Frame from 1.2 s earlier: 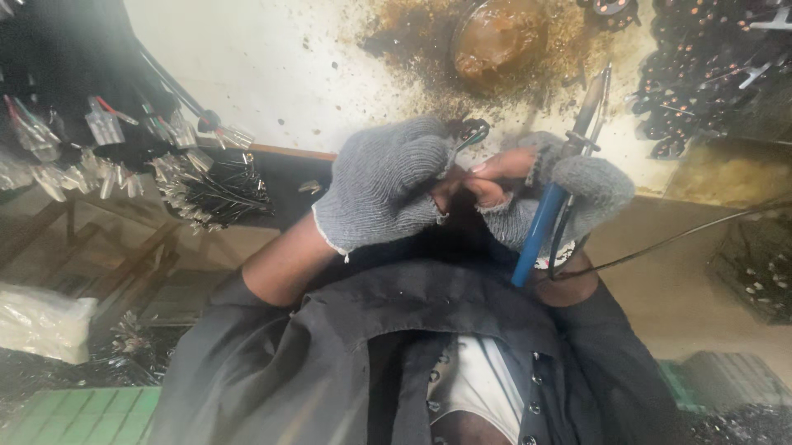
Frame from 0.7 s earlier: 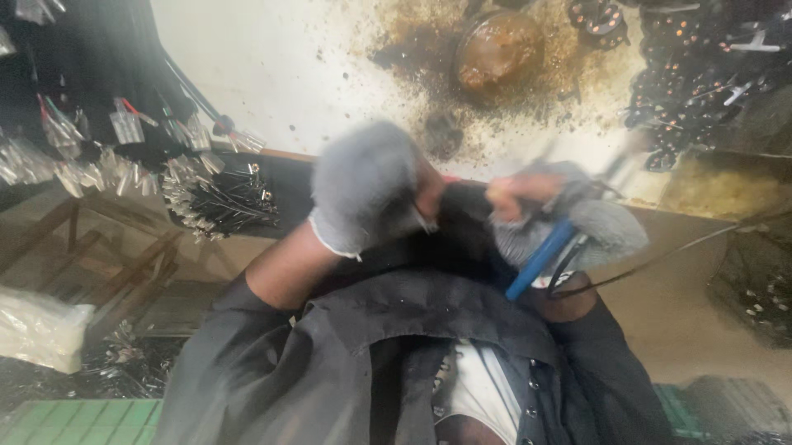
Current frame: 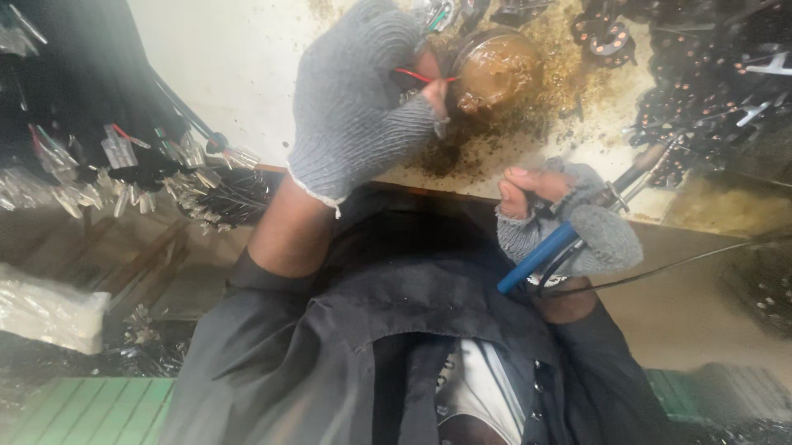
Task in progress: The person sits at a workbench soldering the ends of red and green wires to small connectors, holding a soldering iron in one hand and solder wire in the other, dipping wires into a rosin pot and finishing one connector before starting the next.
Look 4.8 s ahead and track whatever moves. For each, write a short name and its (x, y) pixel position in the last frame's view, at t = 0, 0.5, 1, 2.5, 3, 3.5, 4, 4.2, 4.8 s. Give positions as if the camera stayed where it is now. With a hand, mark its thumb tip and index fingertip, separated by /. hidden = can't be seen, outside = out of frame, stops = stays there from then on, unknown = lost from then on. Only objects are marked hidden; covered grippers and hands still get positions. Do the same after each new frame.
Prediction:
blue-handled soldering iron: (579, 222) (566, 229) (521, 219) (514, 250) (507, 251) (507, 251) (507, 251) (505, 247) (527, 235)
cable with red and green wires: (423, 56) (432, 214) (450, 202) (456, 176) hidden hidden hidden hidden (457, 178)
small round black connector: (455, 12) (460, 177) hidden (470, 164) stops
left hand: (438, 97)/(419, 83) (436, 242)/(418, 228) (445, 230)/(449, 211) (454, 172)/(455, 162) (457, 187)/(453, 167) (462, 184)/(455, 171) (460, 192)/(457, 164) (457, 191)/(456, 165) (456, 160)/(452, 164)
right hand: (506, 185)/(517, 180) (483, 188)/(505, 171) (477, 196)/(478, 176) (484, 238)/(496, 221) (473, 240)/(483, 221) (476, 237)/(490, 218) (484, 239)/(494, 223) (484, 240)/(492, 226) (503, 223)/(509, 210)

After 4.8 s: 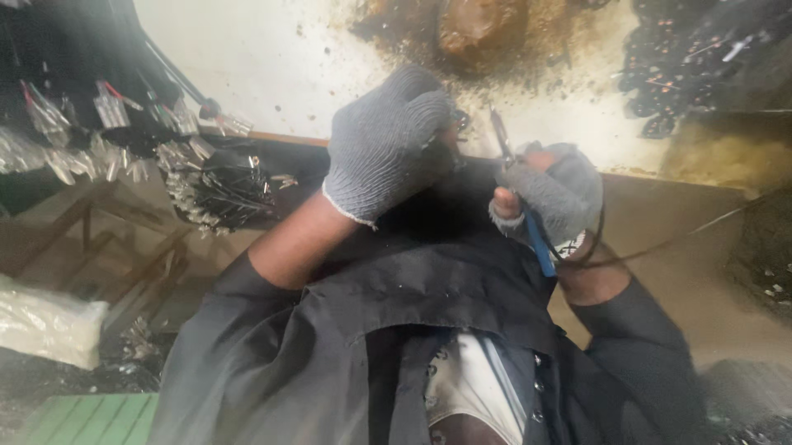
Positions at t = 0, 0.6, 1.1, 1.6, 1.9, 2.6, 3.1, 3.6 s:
blue-handled soldering iron: (522, 195) (640, 58) (549, 158) (539, 127) (531, 166) (538, 145) (583, 153) (586, 159)
cable with red and green wires: (448, 133) (446, 127) (450, 128) (449, 130) (451, 129) (455, 123) (341, 160) hidden
small round black connector: (460, 121) (459, 119) (460, 120) (461, 120) (461, 118) (469, 124) (377, 164) hidden
small round black connector: hidden hidden hidden (530, 93) (509, 115) (506, 104) (503, 95) hidden
left hand: (446, 116)/(442, 118) (448, 119)/(442, 120) (444, 113)/(440, 117) (449, 113)/(443, 116) (445, 115)/(441, 118) (460, 129)/(443, 125) (349, 175)/(372, 108) unknown
right hand: (498, 184)/(503, 173) (616, 14)/outside (503, 136)/(522, 123) (509, 113)/(507, 111) (491, 146)/(498, 144) (464, 141)/(488, 107) (500, 139)/(517, 136) (514, 128)/(534, 122)

